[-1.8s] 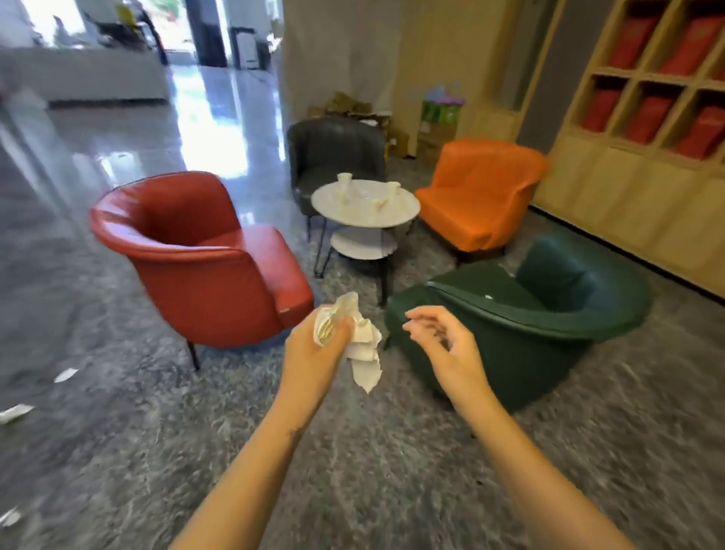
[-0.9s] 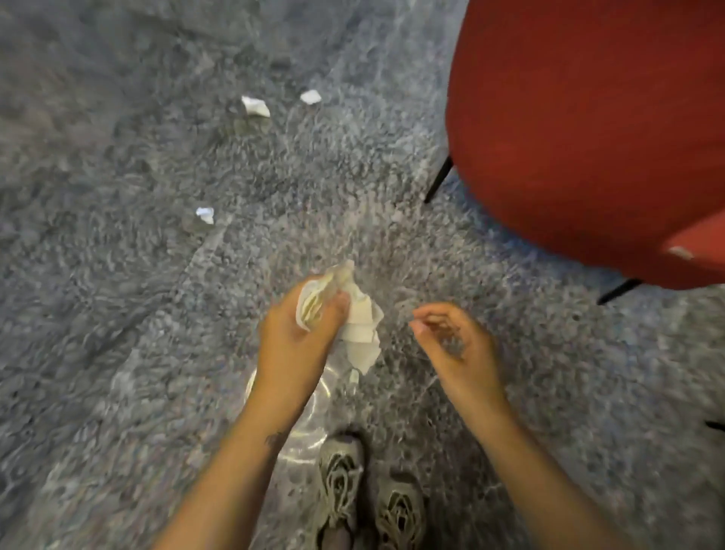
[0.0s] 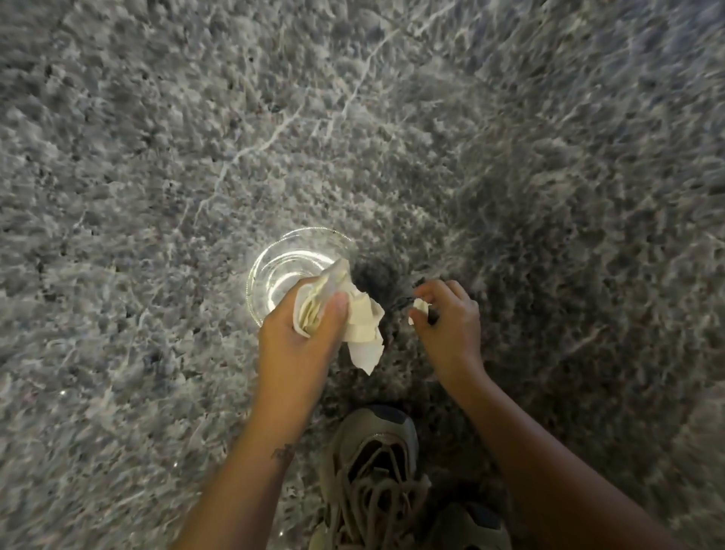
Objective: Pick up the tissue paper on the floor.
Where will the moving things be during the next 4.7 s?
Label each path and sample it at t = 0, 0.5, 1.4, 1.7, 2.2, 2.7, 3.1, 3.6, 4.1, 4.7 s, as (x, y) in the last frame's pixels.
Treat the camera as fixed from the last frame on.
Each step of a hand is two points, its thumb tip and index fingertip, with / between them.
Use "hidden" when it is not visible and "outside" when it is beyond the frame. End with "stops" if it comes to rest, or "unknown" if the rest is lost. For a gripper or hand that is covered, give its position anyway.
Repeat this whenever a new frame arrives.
bunch of white paper scraps: (343, 311) hidden hidden hidden hidden outside outside outside outside outside

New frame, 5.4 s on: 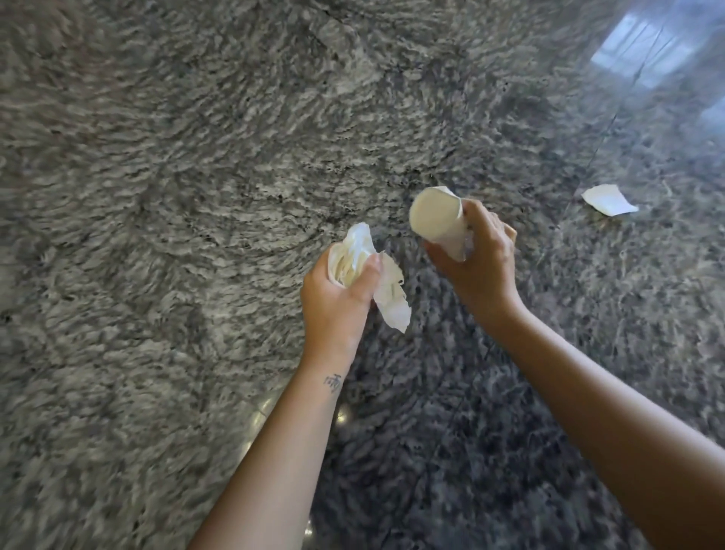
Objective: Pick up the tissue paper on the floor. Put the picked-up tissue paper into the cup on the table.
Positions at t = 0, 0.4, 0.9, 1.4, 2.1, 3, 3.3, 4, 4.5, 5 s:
bunch of white paper scraps: (368, 270) (342, 314) (336, 335) (413, 278) (487, 240) (479, 251) (456, 248) hidden hidden hidden
crushed paper cup: (441, 220) (401, 299) (393, 336) (458, 275) (527, 245) (522, 256) (502, 250) hidden hidden hidden
flat torn white paper piece: (609, 201) (609, 201) (609, 201) (609, 201) (594, 199) (596, 210) (554, 207) hidden hidden hidden
left hand: (381, 251)/(370, 260) (363, 294)/(360, 306) (364, 322)/(366, 319) (433, 260)/(430, 267) (504, 229)/(504, 235) (500, 237)/(498, 249) (479, 231)/(479, 242) unknown
right hand: (424, 239)/(447, 215) (379, 331)/(406, 280) (365, 382)/(393, 294) (509, 247)/(517, 217) (589, 198)/(595, 186) (594, 201)/(615, 199) (570, 188)/(586, 193) unknown

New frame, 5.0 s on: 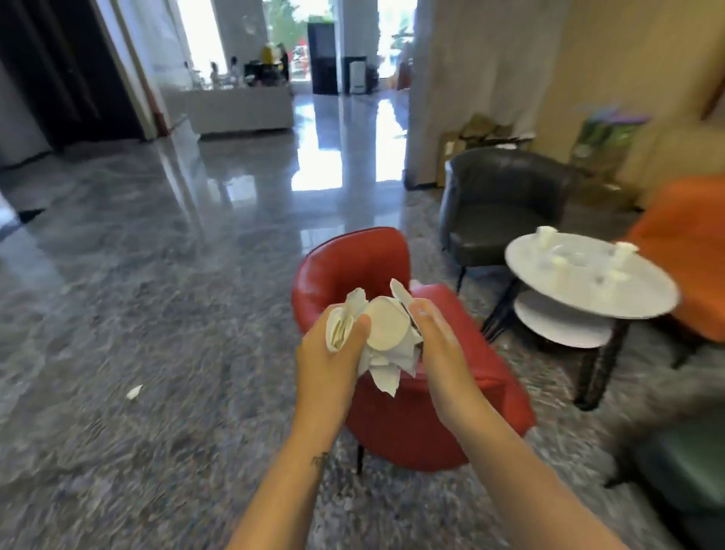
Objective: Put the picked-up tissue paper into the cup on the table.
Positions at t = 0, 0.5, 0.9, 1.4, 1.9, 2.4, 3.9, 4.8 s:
bunch of white paper scraps: (349, 322) (702, 219) (700, 204) (674, 194) (622, 223) (597, 252) (629, 252) (619, 261)
crushed paper cup: (389, 329) (694, 246) (697, 230) (662, 225) (628, 247) (612, 269) (602, 268) (602, 268)
flat torn white paper piece: (402, 296) (718, 224) (710, 219) (672, 223) (635, 240) (603, 268) (584, 270) (584, 270)
left hand: (364, 316)/(368, 308) (680, 229)/(692, 229) (690, 215)/(695, 217) (666, 205)/(669, 206) (612, 233)/(614, 234) (591, 263)/(591, 264) (618, 263)/(611, 257) (615, 274)/(607, 263)
right hand: (406, 302)/(387, 293) (716, 229)/(712, 228) (720, 218)/(701, 220) (674, 210)/(664, 212) (637, 236)/(631, 244) (606, 264)/(607, 266) (629, 265)/(629, 257) (618, 279)/(616, 274)

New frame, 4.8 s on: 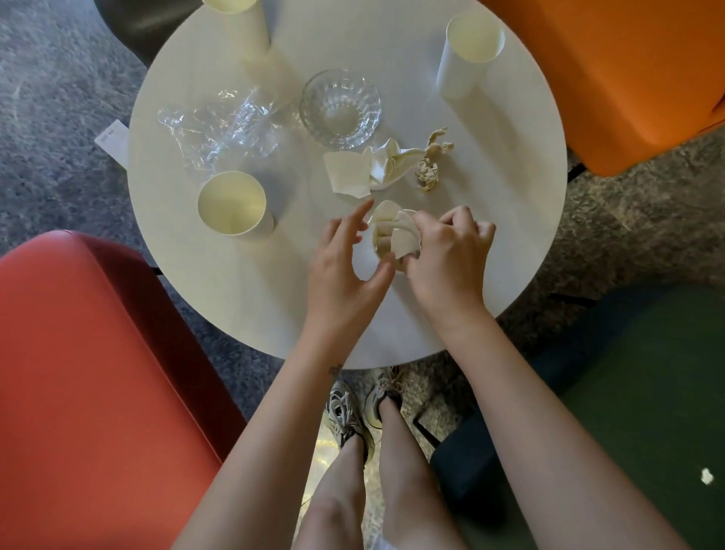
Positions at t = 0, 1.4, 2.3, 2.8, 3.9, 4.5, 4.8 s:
bunch of white paper scraps: (395, 232) (413, 226) (349, 238) stops
flat torn white paper piece: (348, 174) (348, 174) (348, 174) (348, 174) (348, 174) (338, 167) (322, 193)
crumpled brownish tissue: (429, 166) (429, 166) (431, 180) (399, 220) (332, 240) stops
white paper cup: (397, 242) (413, 224) (403, 228) (403, 223) (340, 235) stops
left hand: (392, 255)/(377, 203) (398, 237)/(398, 242) (426, 256)/(384, 177) (426, 243)/(397, 195) (368, 250)/(306, 200) (368, 257)/(302, 200) (343, 242)/(301, 203)
right hand: (410, 246)/(409, 223) (415, 224)/(412, 229) (432, 178)/(432, 168) (399, 223)/(408, 205) (338, 165)/(340, 126) (353, 142)/(332, 133) (320, 180)/(325, 161)

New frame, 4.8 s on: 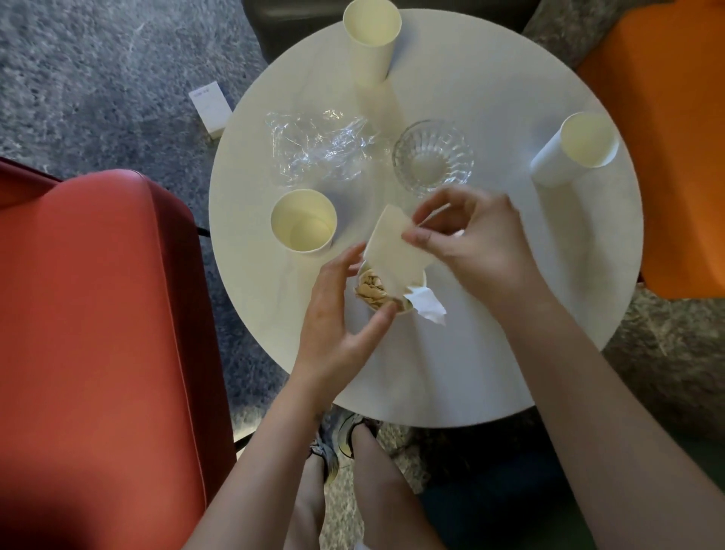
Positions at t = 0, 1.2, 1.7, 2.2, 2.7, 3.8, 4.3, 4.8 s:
bunch of white paper scraps: (402, 297) (402, 297) (402, 297) (374, 293) (373, 233) (315, 245) (317, 232) outside
flat torn white paper piece: (395, 249) (378, 268) (381, 276) (370, 287) (365, 225) (298, 215) (311, 195) outside
white paper cup: (391, 286) (389, 276) (391, 278) (384, 282) (380, 215) (298, 213) (309, 193) outside
white paper cup: (304, 221) (304, 221) (304, 221) (304, 221) (304, 221) (301, 224) (311, 206) outside
left hand: (397, 302)/(369, 246) (372, 282)/(389, 253) (384, 268)/(383, 244) (298, 264)/(304, 248) (257, 230)/(269, 215) (293, 213)/(289, 171) (306, 189)/(313, 164) outside
right hand: (397, 236)/(410, 223) (383, 263)/(401, 243) (459, 235)/(483, 196) (372, 312)/(347, 253) (363, 249)/(345, 182) (313, 232)/(353, 178) (312, 248)/(304, 168) (310, 11)/outside

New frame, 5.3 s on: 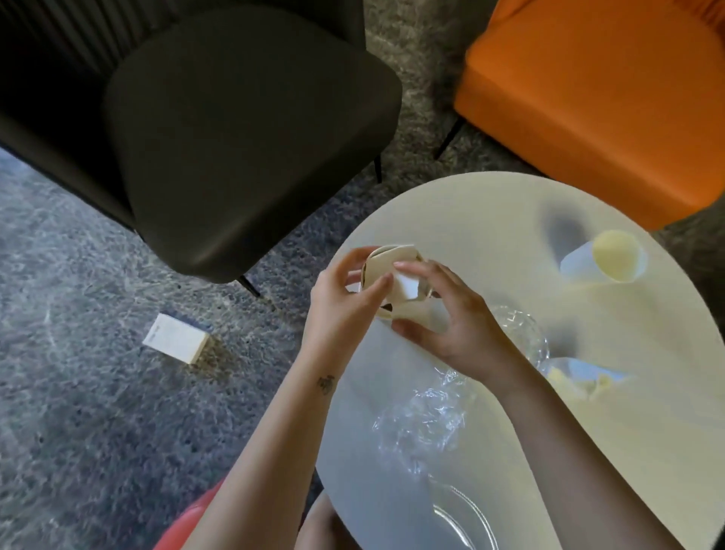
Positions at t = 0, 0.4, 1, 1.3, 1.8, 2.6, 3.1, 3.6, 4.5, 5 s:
bunch of white paper scraps: (406, 295) (394, 308) (395, 311) (451, 282) (643, 263) (481, 298) (401, 363) (411, 372) stops
flat torn white paper piece: (392, 273) (380, 287) (383, 287) (435, 254) (635, 227) (461, 265) (382, 334) (396, 342) stops
white paper cup: (395, 279) (385, 291) (390, 297) (445, 262) (648, 241) (474, 277) (395, 343) (406, 353) stops
white paper cup: (395, 284) (384, 296) (391, 301) (447, 266) (650, 245) (478, 281) (397, 346) (405, 353) stops
white paper cup: (393, 296) (385, 302) (392, 305) (448, 271) (651, 251) (482, 285) (399, 350) (405, 354) stops
white paper cup: (606, 259) (606, 259) (606, 259) (611, 258) (601, 274) (476, 289) (397, 351) (405, 354) stops
clear plastic wrapper: (427, 422) (427, 422) (427, 422) (427, 422) (427, 422) (427, 422) (427, 422) (405, 446) (576, 488) (531, 425)
left hand: (388, 274)/(393, 251) (382, 285)/(382, 251) (405, 326)/(398, 289) (470, 290)/(463, 257) (665, 277)/(671, 234) (506, 303)/(487, 266) (420, 368)/(399, 331) (430, 397)/(394, 338) (594, 487)/(581, 445) (530, 435)/(546, 437)
right hand: (388, 321)/(393, 264) (384, 318)/(391, 282) (549, 291)/(564, 266) (598, 267)/(681, 241) (578, 295)/(649, 231) (525, 338)/(589, 260) (408, 454)/(437, 385) (393, 462)/(394, 429) (557, 515)/(574, 461) (572, 388)/(602, 359)

